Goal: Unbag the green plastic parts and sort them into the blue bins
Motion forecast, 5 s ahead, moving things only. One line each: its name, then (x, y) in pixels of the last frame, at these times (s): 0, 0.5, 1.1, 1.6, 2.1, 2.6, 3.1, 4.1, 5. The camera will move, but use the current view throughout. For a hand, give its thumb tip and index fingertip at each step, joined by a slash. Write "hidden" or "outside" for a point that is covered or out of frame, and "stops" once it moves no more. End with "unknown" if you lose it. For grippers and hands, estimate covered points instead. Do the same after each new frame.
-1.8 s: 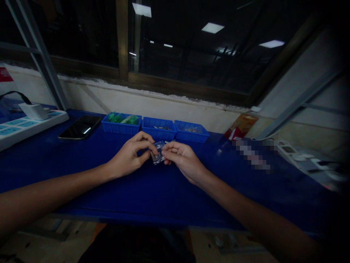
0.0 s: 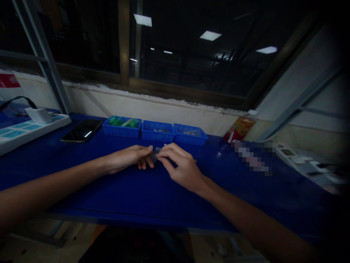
left hand: (155, 148)/(154, 162) (153, 155)/(149, 157) (158, 162)/(158, 167) (155, 148)/(153, 161) (155, 159)/(157, 157) (155, 167)/(159, 161) (154, 147)/(154, 163) (152, 154)/(155, 157) (152, 140)/(156, 159)
right hand: (162, 158)/(157, 159) (160, 153)/(158, 156) (163, 156)/(161, 157) (160, 161)/(155, 161) (163, 150)/(162, 166) (163, 152)/(163, 157) (162, 160)/(156, 159) (157, 156)/(158, 166) (166, 155)/(162, 155)

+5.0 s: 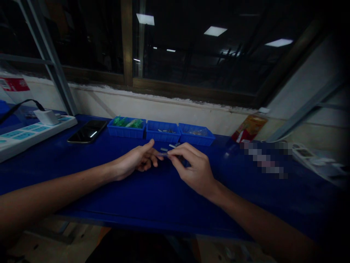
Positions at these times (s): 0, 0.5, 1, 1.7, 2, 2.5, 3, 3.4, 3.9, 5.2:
small clear bag of metal parts: (164, 156) (157, 160) (165, 153) (160, 156) (159, 162) (170, 147) (195, 133) hidden hidden hidden
small clear bag of metal parts: hidden hidden hidden hidden hidden (178, 157) (178, 157) (178, 156) (166, 160) (165, 148)
left hand: (157, 141)/(162, 160) (158, 149)/(156, 151) (157, 160)/(161, 160) (162, 155)/(160, 158) (161, 157)/(159, 157) (160, 161)/(159, 163) (159, 181)/(163, 180) (158, 182)/(163, 180) (161, 165)/(161, 156) (160, 154)/(158, 161)
right hand: (172, 156)/(168, 157) (163, 164)/(159, 159) (169, 150)/(167, 154) (169, 163)/(162, 163) (168, 161)/(163, 155) (180, 145)/(177, 147) (199, 132)/(198, 130) (184, 163)/(173, 148) (172, 159)/(166, 155) (170, 151)/(169, 151)

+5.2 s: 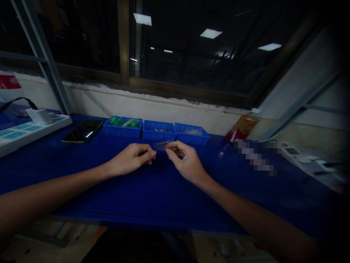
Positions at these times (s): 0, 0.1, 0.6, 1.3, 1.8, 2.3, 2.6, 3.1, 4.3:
small clear bag of metal parts: (161, 146) (162, 150) (161, 150) (159, 150) (158, 150) (158, 147) (161, 147) (158, 152) (156, 152)
left hand: (156, 152)/(155, 160) (154, 142)/(156, 159) (158, 151)/(154, 153) (156, 150)/(151, 154) (157, 151)/(153, 156) (154, 146)/(152, 147) (155, 147)/(153, 146) (155, 147)/(154, 141) (153, 146)/(151, 147)
right hand: (166, 149)/(165, 150) (168, 149)/(165, 149) (167, 150)/(165, 145) (167, 151)/(164, 151) (166, 156)/(160, 154) (170, 141)/(160, 161) (168, 143)/(158, 161) (163, 152)/(165, 152) (162, 152)/(159, 162)

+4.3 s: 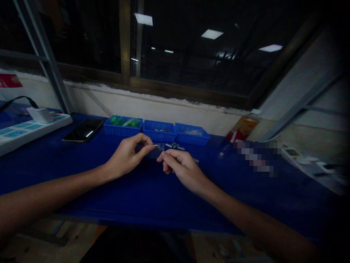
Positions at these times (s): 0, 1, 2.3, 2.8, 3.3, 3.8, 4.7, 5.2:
small clear bag of metal parts: (156, 151) (157, 159) (161, 146) (158, 160) (162, 163) (162, 148) (157, 145) (157, 157)
left hand: (154, 146)/(152, 147) (159, 150)/(157, 156) (155, 152)/(157, 151) (160, 152)/(158, 157) (159, 161)/(162, 163) (157, 161)/(161, 154) (157, 150)/(154, 148) (155, 152)/(157, 153)
right hand: (162, 152)/(159, 162) (167, 156)/(162, 150) (164, 152)/(166, 153) (168, 156)/(160, 153) (164, 147)/(157, 167) (164, 153)/(166, 152) (167, 149)/(162, 152) (161, 155)/(163, 158)

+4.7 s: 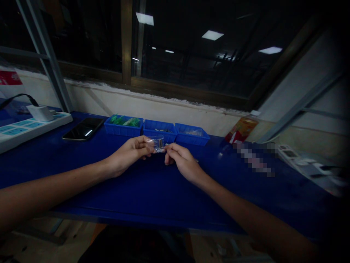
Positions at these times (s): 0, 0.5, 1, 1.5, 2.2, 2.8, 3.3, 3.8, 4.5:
small clear bag of metal parts: (157, 145) (157, 156) (162, 149) (159, 157) (160, 156) (164, 148) (224, 113) (192, 133) hidden
small clear bag of metal parts: hidden hidden hidden hidden hidden hidden (190, 165) (190, 165) (182, 159)
left hand: (157, 149)/(154, 147) (155, 151)/(157, 153) (157, 144)/(160, 155) (156, 155)/(159, 160) (156, 157)/(158, 160) (156, 144)/(160, 160) (160, 150)/(161, 167) (162, 159)/(162, 172) (162, 164)/(163, 176)
right hand: (167, 148)/(162, 152) (161, 154)/(163, 157) (169, 153)/(166, 152) (167, 160)/(160, 160) (169, 159)/(162, 155) (172, 150)/(166, 146) (232, 119)/(233, 111) (198, 134)/(194, 132) (185, 163)/(178, 161)

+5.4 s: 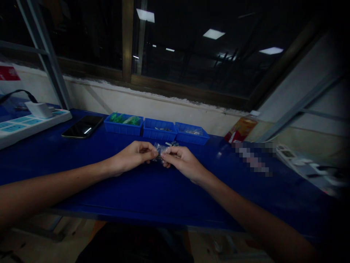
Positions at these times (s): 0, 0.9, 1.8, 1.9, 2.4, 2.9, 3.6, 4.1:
small clear bag of metal parts: (161, 152) (161, 151) (157, 160) (156, 161) (157, 159) (160, 149) (159, 158) (159, 157)
right hand: (160, 155)/(161, 159) (162, 150)/(164, 157) (160, 155)/(162, 163) (160, 157)/(161, 164) (161, 156)/(162, 163) (168, 149)/(164, 151) (162, 153)/(163, 157) (162, 152)/(165, 159)

